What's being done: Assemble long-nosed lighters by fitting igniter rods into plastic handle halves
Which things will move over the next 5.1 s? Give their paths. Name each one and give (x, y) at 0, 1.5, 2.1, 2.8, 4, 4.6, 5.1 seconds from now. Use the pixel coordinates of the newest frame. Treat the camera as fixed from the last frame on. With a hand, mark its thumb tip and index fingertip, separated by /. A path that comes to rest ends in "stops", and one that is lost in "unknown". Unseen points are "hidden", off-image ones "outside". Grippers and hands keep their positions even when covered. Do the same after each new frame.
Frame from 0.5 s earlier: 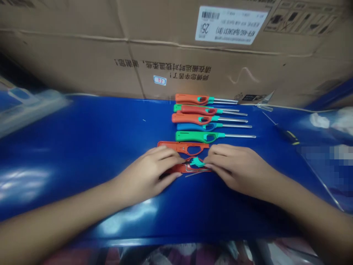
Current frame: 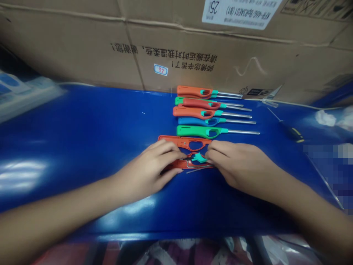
open orange lighter half with teal trigger and metal rod: (195, 161) (192, 166) (193, 165) (193, 166) (195, 165) (198, 167) (199, 169)
small clear fuel cartridge: (270, 103) (270, 103) (270, 103) (270, 103) (270, 103) (274, 100) (258, 95)
left hand: (182, 168)/(189, 161) (183, 173)/(196, 159) (184, 175)/(198, 163) (183, 176)/(196, 165) (184, 176)/(194, 167) (182, 174)/(194, 166) (184, 177)/(197, 159)
right hand: (216, 160)/(210, 162) (210, 172)/(203, 176) (209, 171)/(203, 175) (209, 166)/(205, 170) (205, 166)/(204, 169) (269, 104)/(271, 99) (254, 103)/(255, 100)

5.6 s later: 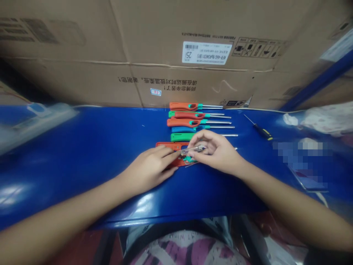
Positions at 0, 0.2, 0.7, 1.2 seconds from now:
small clear fuel cartridge: (194, 149) (191, 154) (173, 151) (177, 157)
left hand: (177, 167)/(182, 157) (183, 170)/(187, 148) (172, 160)/(177, 157) (174, 164)/(182, 159)
right hand: (190, 157)/(193, 147) (189, 161)/(191, 146) (191, 169)/(188, 165) (190, 161)/(191, 163)

